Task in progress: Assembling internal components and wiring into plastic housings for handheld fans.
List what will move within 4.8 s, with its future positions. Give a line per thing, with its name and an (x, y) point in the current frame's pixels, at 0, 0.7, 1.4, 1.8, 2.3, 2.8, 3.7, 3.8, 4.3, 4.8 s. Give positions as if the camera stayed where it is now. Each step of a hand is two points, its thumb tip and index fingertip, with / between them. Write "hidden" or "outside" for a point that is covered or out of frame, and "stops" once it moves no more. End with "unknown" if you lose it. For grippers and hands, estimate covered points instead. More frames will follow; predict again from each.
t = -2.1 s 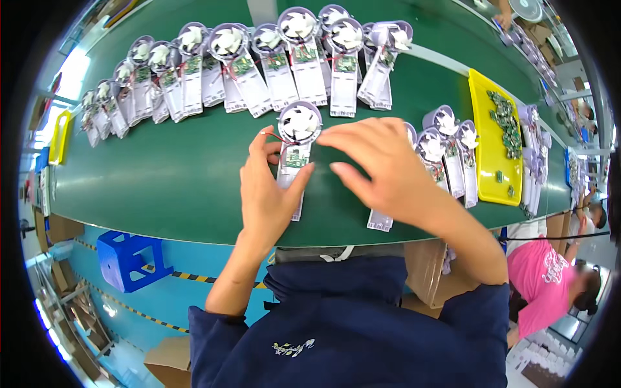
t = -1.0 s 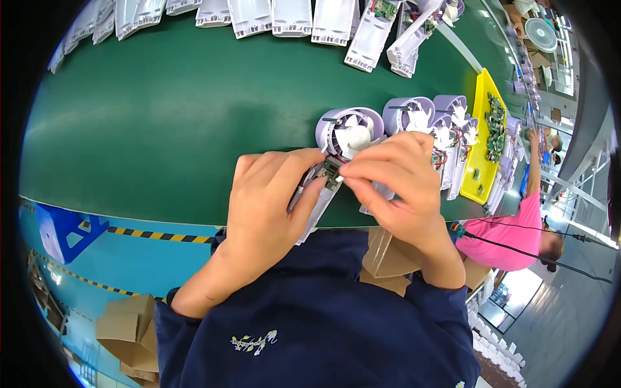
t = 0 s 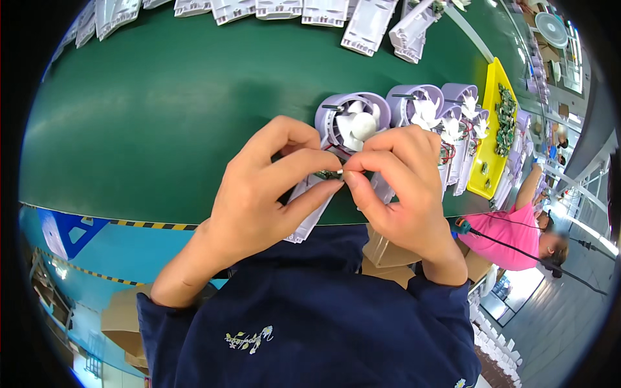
lilac fan housing with circuit board: (335, 160) (335, 160) (308, 142) (308, 139) (314, 137) (314, 134) (316, 129) (317, 130) (318, 124) (318, 132)
left hand: (324, 180)/(330, 163) (325, 184)/(320, 125) (269, 165)/(291, 114) (273, 160)/(291, 110) (284, 158)/(294, 119) (281, 152)/(285, 120) (285, 147)/(282, 126) (287, 149)/(284, 128) (283, 142)/(296, 100) (284, 141)/(293, 71)
right hand: (353, 174)/(356, 167) (357, 162)/(353, 152) (346, 123)/(330, 116) (350, 119)/(336, 116) (358, 117)/(346, 113) (354, 111)/(349, 107) (346, 102)/(342, 94) (347, 103)/(347, 93) (340, 106)/(344, 92) (338, 100)/(322, 94)

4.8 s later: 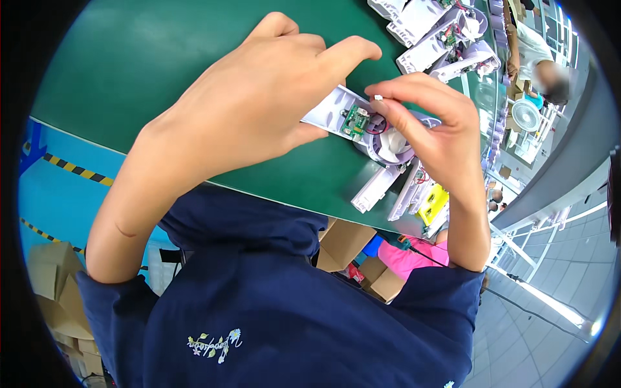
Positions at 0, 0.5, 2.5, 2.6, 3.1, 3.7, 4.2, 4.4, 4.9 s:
lilac fan housing with circuit board: (354, 121) (353, 121) (363, 118) (342, 116) (340, 123) (357, 103) (400, 97) (406, 98) (363, 92)
lilac fan housing with circuit board: (378, 186) (378, 186) (378, 186) (378, 186) (378, 186) (401, 149) (425, 140) (430, 140) (392, 135)
lilac fan housing with circuit board: hidden hidden hidden hidden (407, 169) (421, 178) (424, 188) (422, 188) (439, 154)
lilac fan housing with circuit board: hidden hidden hidden hidden (424, 154) (422, 144) (436, 139) (437, 140) (450, 120)
lilac fan housing with circuit board: hidden hidden hidden hidden (437, 169) (448, 176) (457, 178) (456, 177) (463, 165)
left hand: (307, 116)/(367, 60) (304, 117)/(387, 58) (320, 107)/(391, 61) (303, 120)/(357, 71) (319, 163)/(347, 125) (345, 175)/(391, 136) (369, 152)/(411, 132) (372, 147)/(414, 135) (325, 145)/(377, 131)
right hand: (382, 103)/(373, 92) (383, 109)/(379, 94) (386, 112)/(390, 107) (382, 123)/(389, 104) (394, 184)/(425, 176) (372, 169)/(421, 159) (378, 163)/(425, 152) (378, 167)/(419, 155) (399, 127)/(431, 127)

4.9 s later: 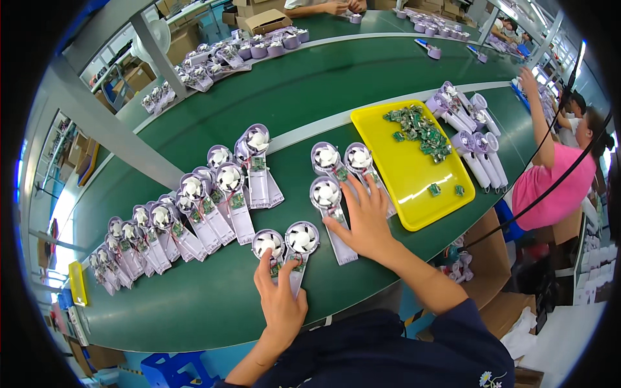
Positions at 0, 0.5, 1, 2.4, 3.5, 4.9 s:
lilac fan housing with circuit board: (271, 257) (267, 258) (234, 88) (269, 90) (308, 58) (308, 58)
lilac fan housing with circuit board: (299, 254) (295, 260) (258, 91) (286, 81) (324, 53) (324, 53)
lilac fan housing with circuit board: (332, 215) (295, 122) (297, 83) (309, 77) (344, 53) (344, 53)
lilac fan housing with circuit board: (333, 168) (302, 99) (306, 70) (318, 61) (351, 45) (351, 45)
lilac fan housing with circuit board: (367, 175) (333, 107) (329, 78) (334, 65) (384, 53) (384, 53)
lilac fan housing with red wires: (257, 163) (257, 163) (257, 163) (257, 163) (278, 149) (317, 192)
lilac fan housing with red wires: (271, 189) (271, 189) (271, 189) (271, 189) (271, 189) (296, 206)
lilac fan housing with red wires: (235, 201) (235, 201) (235, 201) (235, 201) (247, 196) hidden
left hand: (294, 289)/(295, 261) (294, 296)/(290, 269) (249, 149)/(241, 112) (285, 93)/(266, 75) (259, 192)/(237, 165) (296, 197)/(287, 164)
right hand: (326, 221)/(344, 182) (297, 132)/(312, 111) (290, 91)/(304, 80) (316, 78)/(336, 67) (280, 165)/(292, 143) (317, 210)/(328, 178)

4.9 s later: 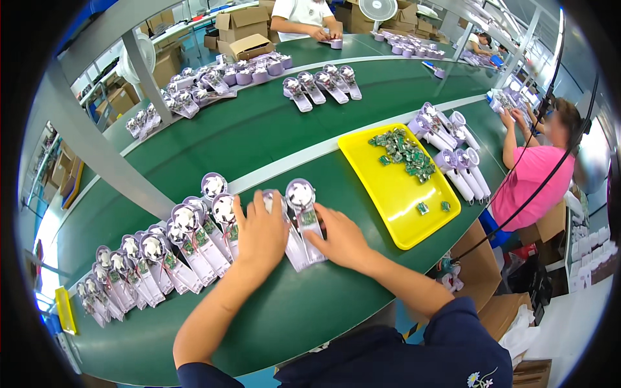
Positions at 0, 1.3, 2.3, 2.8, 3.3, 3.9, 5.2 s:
lilac fan housing with red wires: (307, 218) (328, 237) (328, 237) (328, 237) (335, 236) (342, 260) (347, 271)
lilac fan housing with red wires: (287, 233) (315, 268) (275, 264) (317, 266) (318, 270) (301, 270) (301, 270)
lilac fan housing with red wires: hidden (235, 241) (240, 231) (283, 265) (284, 256) (281, 247) (277, 256)
lilac fan housing with red wires: (231, 225) hidden hidden (257, 284) (261, 273) (254, 258) (250, 269)
left hand: (286, 224)/(276, 192) (213, 212)/(200, 187) (241, 207)/(243, 198) (262, 258)/(257, 227) (291, 267)/(282, 225) (302, 291)/(318, 261) (329, 308)/(333, 284)
right hand: (308, 236)/(316, 204) (230, 235)/(221, 200) (262, 242)/(264, 210) (289, 261)/(291, 219) (312, 286)/(327, 238) (341, 296)/(346, 264) (360, 277)/(359, 261)

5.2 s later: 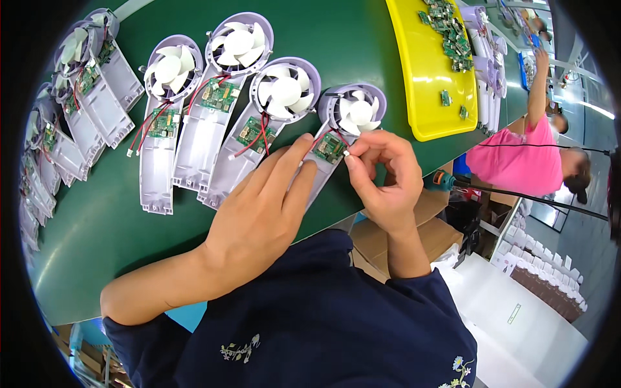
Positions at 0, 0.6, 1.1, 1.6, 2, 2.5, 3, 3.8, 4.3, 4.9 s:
lilac fan housing with red wires: (333, 144) (336, 137) (327, 145) (344, 147) (328, 159) (332, 160) (329, 170) stops
left hand: (289, 197)/(306, 161) (317, 171)/(322, 159) (301, 192)/(308, 139) (301, 165)/(327, 123) (325, 262)/(324, 221) (345, 174)/(323, 140) (344, 179)/(336, 159) (350, 183)/(337, 158) (349, 184)/(334, 159) (346, 181)/(332, 163)
right hand: (346, 158)/(358, 134) (334, 165)/(344, 146) (322, 167)/(325, 158) (360, 175)/(360, 171) (358, 166)/(363, 161) (364, 189)/(363, 182) (371, 167)/(367, 160) (374, 168)/(366, 159) (375, 166)/(367, 158) (369, 162)/(369, 154)

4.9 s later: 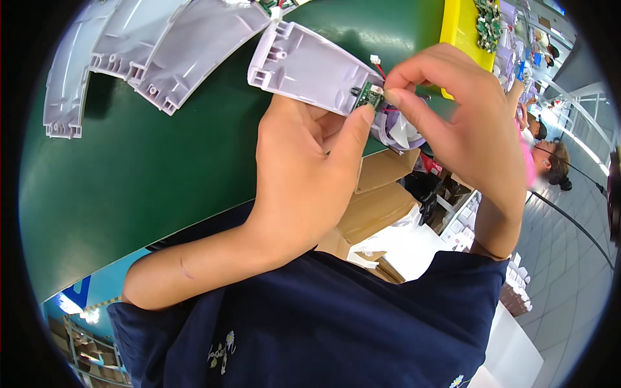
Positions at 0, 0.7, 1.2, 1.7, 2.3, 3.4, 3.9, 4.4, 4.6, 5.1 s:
lilac fan housing with red wires: (344, 87) (340, 88) (346, 84) (344, 82) (349, 79) (351, 81) (341, 97) (356, 91) (352, 91) (338, 102)
left hand: (372, 108)/(352, 82) (363, 110)/(345, 83) (365, 105)/(346, 79) (367, 106)/(348, 75) (374, 108)/(356, 72) (373, 106)/(357, 66) (351, 108)/(342, 76) (365, 103)/(356, 70) (359, 101)/(348, 74) (333, 146)/(333, 115)
right hand: (401, 94)/(405, 84) (388, 91)/(394, 81) (387, 79)/(382, 59) (400, 91)/(401, 81) (420, 92)/(422, 85) (398, 89)/(402, 86) (375, 91)/(377, 90) (385, 92)/(391, 92) (379, 87)/(386, 86) (376, 135)/(398, 74)

